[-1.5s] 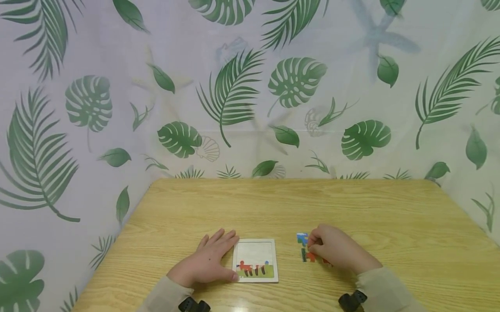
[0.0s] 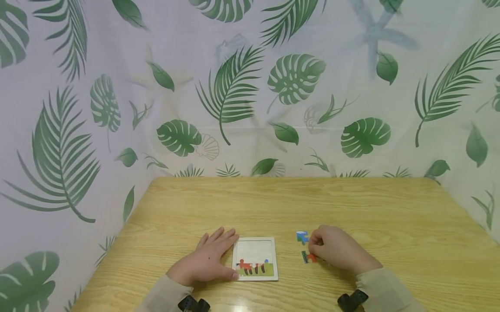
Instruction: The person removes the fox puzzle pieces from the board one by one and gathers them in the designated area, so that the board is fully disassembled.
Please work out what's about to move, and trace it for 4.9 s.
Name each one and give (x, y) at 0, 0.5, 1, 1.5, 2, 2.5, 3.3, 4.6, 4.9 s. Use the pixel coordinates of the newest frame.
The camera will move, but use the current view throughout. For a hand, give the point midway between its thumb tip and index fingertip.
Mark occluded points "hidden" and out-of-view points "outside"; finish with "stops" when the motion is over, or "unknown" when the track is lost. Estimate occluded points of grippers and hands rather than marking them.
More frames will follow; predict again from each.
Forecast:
right hand: (313, 241) (306, 239) (295, 243) (282, 250) (273, 254) (273, 258) stops

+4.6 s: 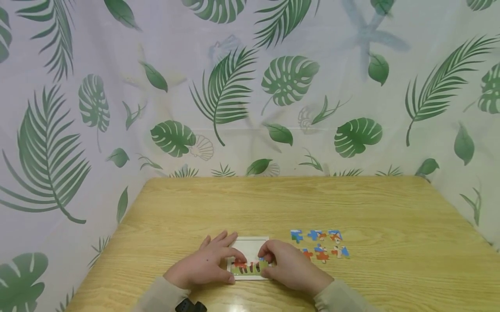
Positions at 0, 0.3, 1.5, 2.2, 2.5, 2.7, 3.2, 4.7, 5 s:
light green corner puzzle piece: (263, 266) (263, 266) (267, 259) (283, 253) (293, 252) (303, 254) (328, 258) (350, 273) (350, 273)
left hand: (250, 261) (253, 260) (250, 249) (247, 248) stops
right hand: (267, 256) (267, 257) (273, 240) (286, 236) (295, 235) (305, 236) (326, 241) (343, 253) (343, 253)

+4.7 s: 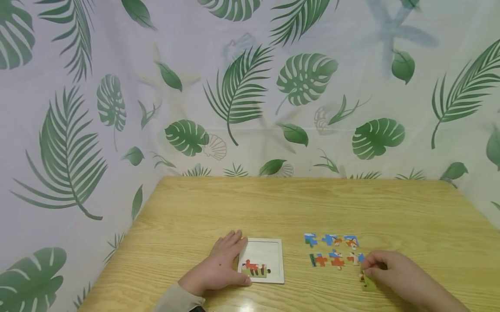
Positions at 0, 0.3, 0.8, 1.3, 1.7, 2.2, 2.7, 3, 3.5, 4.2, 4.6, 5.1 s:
right hand: (360, 260) (361, 261) (360, 261) (360, 262) (361, 262) (360, 259) (354, 254) (344, 254) (329, 249) (306, 247) (286, 253) (272, 255)

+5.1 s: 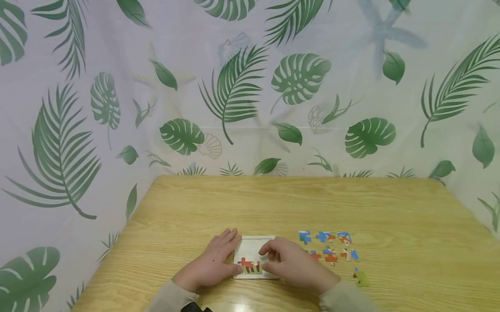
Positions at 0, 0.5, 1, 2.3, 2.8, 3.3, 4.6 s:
puzzle piece with striped fox legs: (255, 267) (255, 267) (255, 268) (253, 267) (257, 267) (260, 266) (302, 271)
right hand: (267, 252) (266, 258) (266, 260) (267, 255) (269, 254) (272, 253) (310, 255)

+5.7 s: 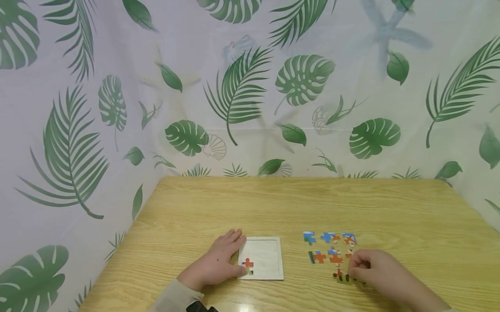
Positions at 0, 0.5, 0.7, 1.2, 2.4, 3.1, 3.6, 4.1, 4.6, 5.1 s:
right hand: (348, 263) (346, 264) (345, 264) (344, 264) (341, 258) (315, 251) (299, 246) (274, 245) (258, 252) (257, 256)

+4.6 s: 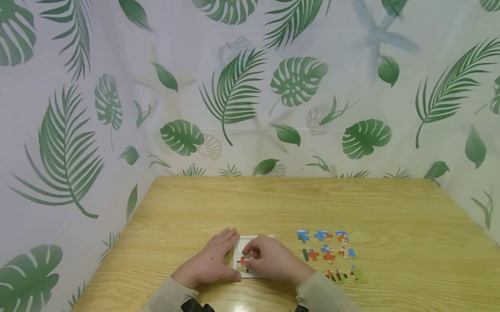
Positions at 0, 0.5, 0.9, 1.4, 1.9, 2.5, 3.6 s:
red and light green corner puzzle piece: (243, 265) (243, 265) (243, 263) (242, 263) (243, 262) (249, 266) (312, 273)
right hand: (253, 251) (252, 254) (251, 254) (250, 254) (252, 253) (257, 248) (311, 254)

